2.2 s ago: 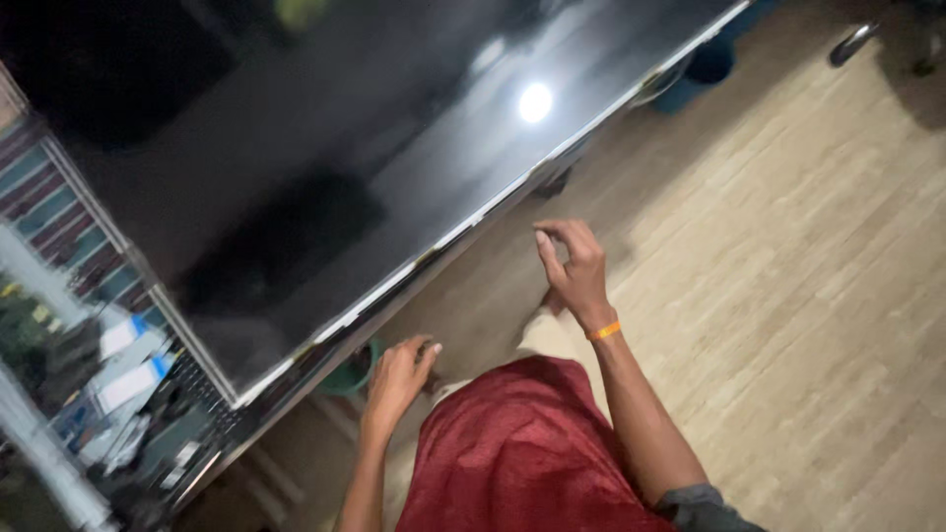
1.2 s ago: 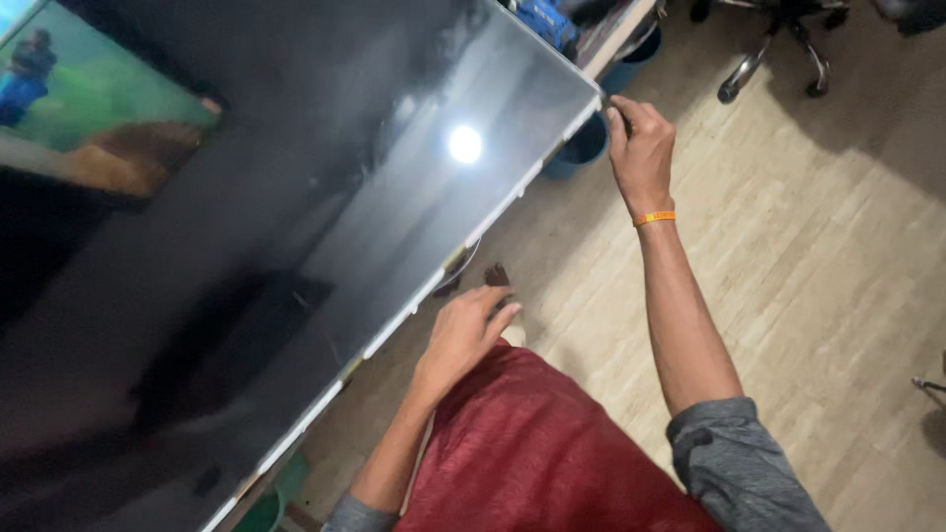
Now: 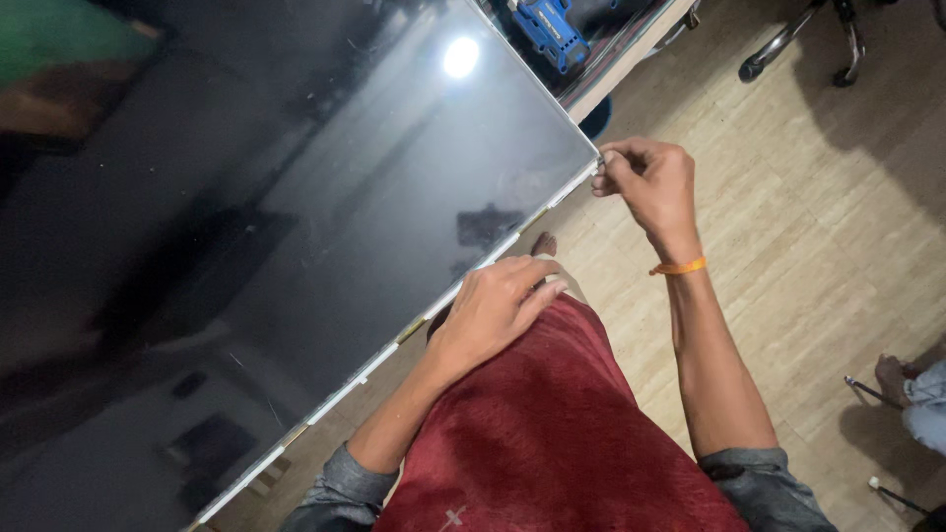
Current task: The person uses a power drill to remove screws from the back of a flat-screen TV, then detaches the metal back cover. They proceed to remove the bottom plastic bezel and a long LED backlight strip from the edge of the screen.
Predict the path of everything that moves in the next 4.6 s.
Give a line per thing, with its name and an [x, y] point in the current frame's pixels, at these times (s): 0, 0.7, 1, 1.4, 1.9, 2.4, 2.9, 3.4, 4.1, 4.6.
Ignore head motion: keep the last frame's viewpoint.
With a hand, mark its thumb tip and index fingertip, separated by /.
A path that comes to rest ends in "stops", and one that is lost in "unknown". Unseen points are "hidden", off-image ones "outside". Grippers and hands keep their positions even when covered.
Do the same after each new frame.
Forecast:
left hand: [560, 288]/[557, 275] [573, 290]/[568, 277] [571, 287]/[564, 273] [574, 286]/[566, 269] [569, 285]/[564, 267] [569, 280]/[563, 261] [578, 270]/[569, 254] [585, 251]/[570, 236] [582, 250]/[567, 239] [593, 259]/[578, 250]
right hand: [608, 153]/[598, 156] [607, 156]/[599, 160] [599, 160]/[601, 163] [611, 154]/[622, 158] [600, 161]/[600, 163] [634, 155]/[634, 160] [640, 151]/[641, 153] [614, 101]/[608, 106] [584, 65]/[579, 72] [564, 67]/[562, 75]

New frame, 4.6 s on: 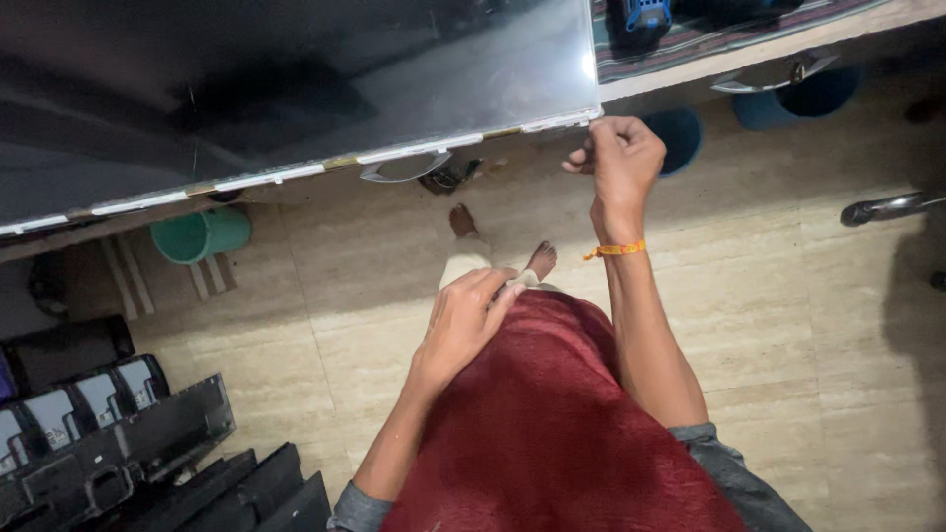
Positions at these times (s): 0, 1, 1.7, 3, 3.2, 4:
left hand: [518, 290]/[513, 277] [532, 294]/[527, 286] [533, 293]/[531, 284] [541, 293]/[537, 284] stops

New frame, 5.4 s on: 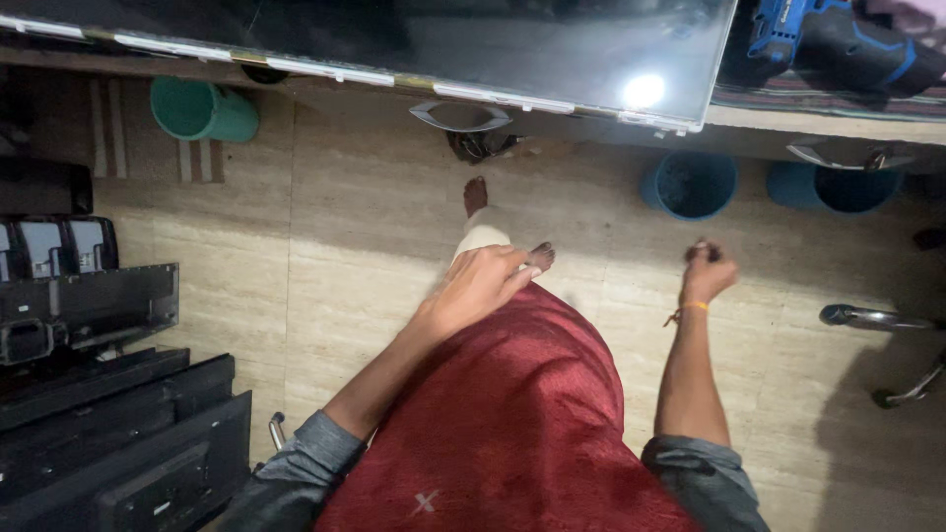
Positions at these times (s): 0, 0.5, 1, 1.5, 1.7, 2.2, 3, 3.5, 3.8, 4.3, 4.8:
left hand: [533, 272]/[538, 262] [490, 124]/[508, 108] [395, 57]/[430, 31] [366, 62]/[405, 34] [281, 62]/[304, 36] [245, 13]/outside outside outside outside [509, 13]/outside [514, 17]/outside
right hand: [701, 240]/[698, 238] [592, 274]/[589, 272] [596, 261]/[595, 262] [606, 249]/[604, 251] [610, 236]/[606, 237] [597, 221]/[592, 222] [594, 48]/[589, 33] [595, 16]/outside [596, 16]/[591, 6] [595, 15]/[594, 1] [595, 17]/[585, 8]

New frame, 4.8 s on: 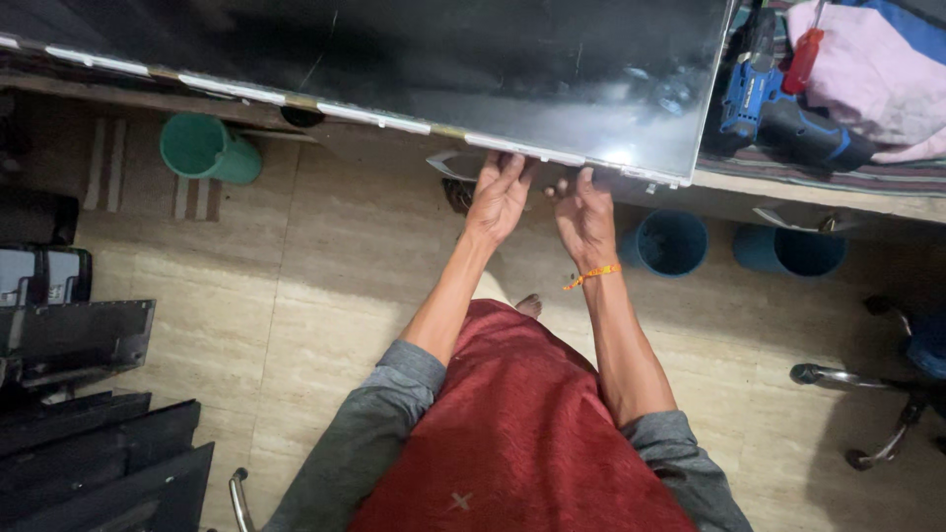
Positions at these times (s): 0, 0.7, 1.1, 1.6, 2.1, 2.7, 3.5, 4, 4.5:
left hand: [518, 161]/[512, 138] [498, 176]/[506, 162] [497, 176]/[511, 161] [493, 178]/[506, 169] [493, 178]/[505, 170] outside/[537, 512] outside/[630, 526] outside/[613, 525] [557, 321]/[554, 316]
right hand: [586, 171]/[577, 161] [586, 178]/[587, 166] [595, 183]/[594, 172] [621, 179]/[614, 179] [615, 183]/[617, 177] [613, 212]/[599, 211] [584, 250]/[573, 252] [577, 244]/[567, 248] [562, 250]/[554, 255]

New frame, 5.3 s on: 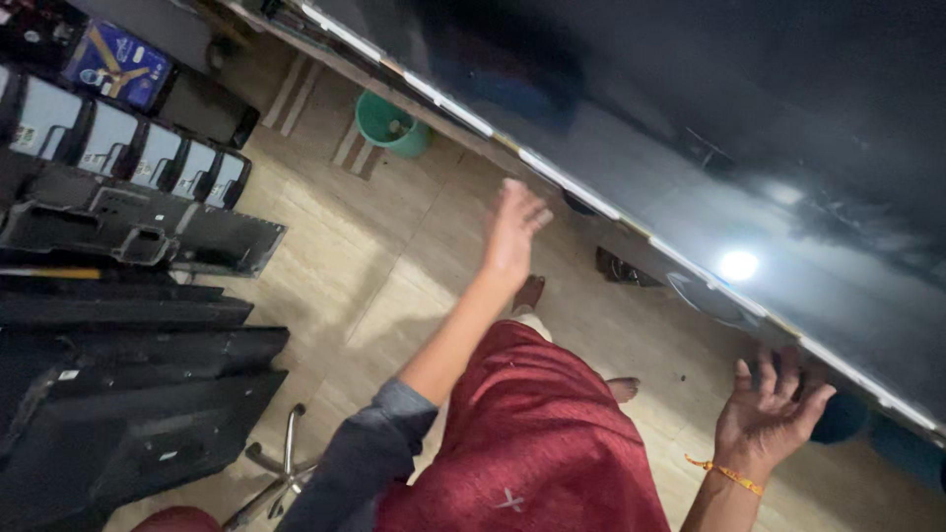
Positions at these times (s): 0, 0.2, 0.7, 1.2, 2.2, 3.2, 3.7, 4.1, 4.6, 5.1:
long green circuit board strip: hidden hidden [782, 343] [797, 357] [813, 354] [805, 340] [808, 339] [773, 332] [788, 341] [793, 362]
long green circuit board strip: hidden hidden [443, 141] [458, 141] [460, 143] [481, 136] [480, 134] [447, 118] [464, 85] [461, 107]
left hand: [510, 187]/[521, 185] [479, 165]/[499, 157] [523, 174]/[522, 180] [574, 186]/[563, 181] [544, 176]/[546, 175] [425, 104]/[431, 97] [430, 102]/[431, 101] [469, 127]/[466, 126] [571, 162]/[565, 155] [564, 172]/[554, 167]
right hand: [830, 397]/[811, 364] [849, 399]/[835, 370] [873, 403]/[856, 386] [864, 400]/[846, 387] [886, 390]/[862, 382] [886, 392]/[860, 375] [880, 383]/[855, 379] [806, 344]/[789, 332] [701, 276]/[700, 279] [699, 283]/[710, 287]

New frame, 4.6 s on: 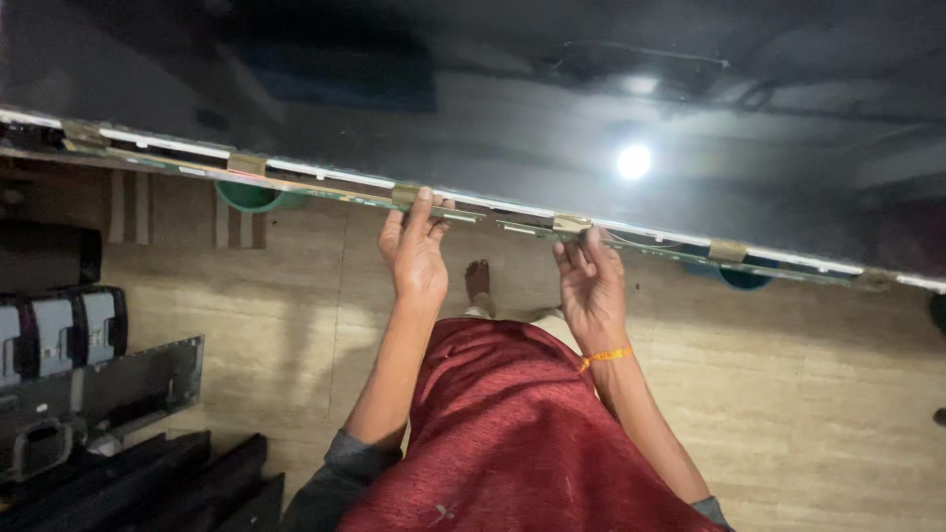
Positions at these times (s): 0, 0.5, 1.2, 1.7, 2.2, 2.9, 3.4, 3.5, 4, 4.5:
large black TV screen panel: [517, 81] [519, 80] [522, 17] [442, 7] [443, 20] [469, 21] [495, 50] [493, 57] [509, 78] [500, 88]
long green circuit board strip: [695, 256] [710, 269] [713, 255] [651, 232] [650, 243] [678, 236] [687, 238] [682, 234] [708, 229] [701, 231]
long green circuit board strip: [281, 183] [293, 202] [308, 207] [297, 207] [298, 211] [303, 207] [278, 198] [276, 197] [297, 197] [291, 210]
left hand: [426, 195]/[419, 189] [427, 205]/[417, 203] [419, 200]/[424, 199] [405, 193]/[411, 199] [407, 196]/[414, 197] [374, 201]/[383, 190] [373, 186]/[374, 185] [374, 184]/[375, 182] [388, 183]/[383, 183] [388, 190]/[385, 189]
right hand: [597, 234]/[598, 236] [599, 239]/[611, 236] [606, 229]/[618, 231] [602, 209]/[612, 213] [600, 211]/[612, 215] [605, 204]/[614, 208] [617, 217]/[615, 214] [615, 213]/[614, 209] [643, 209]/[635, 202] [644, 205]/[636, 206]

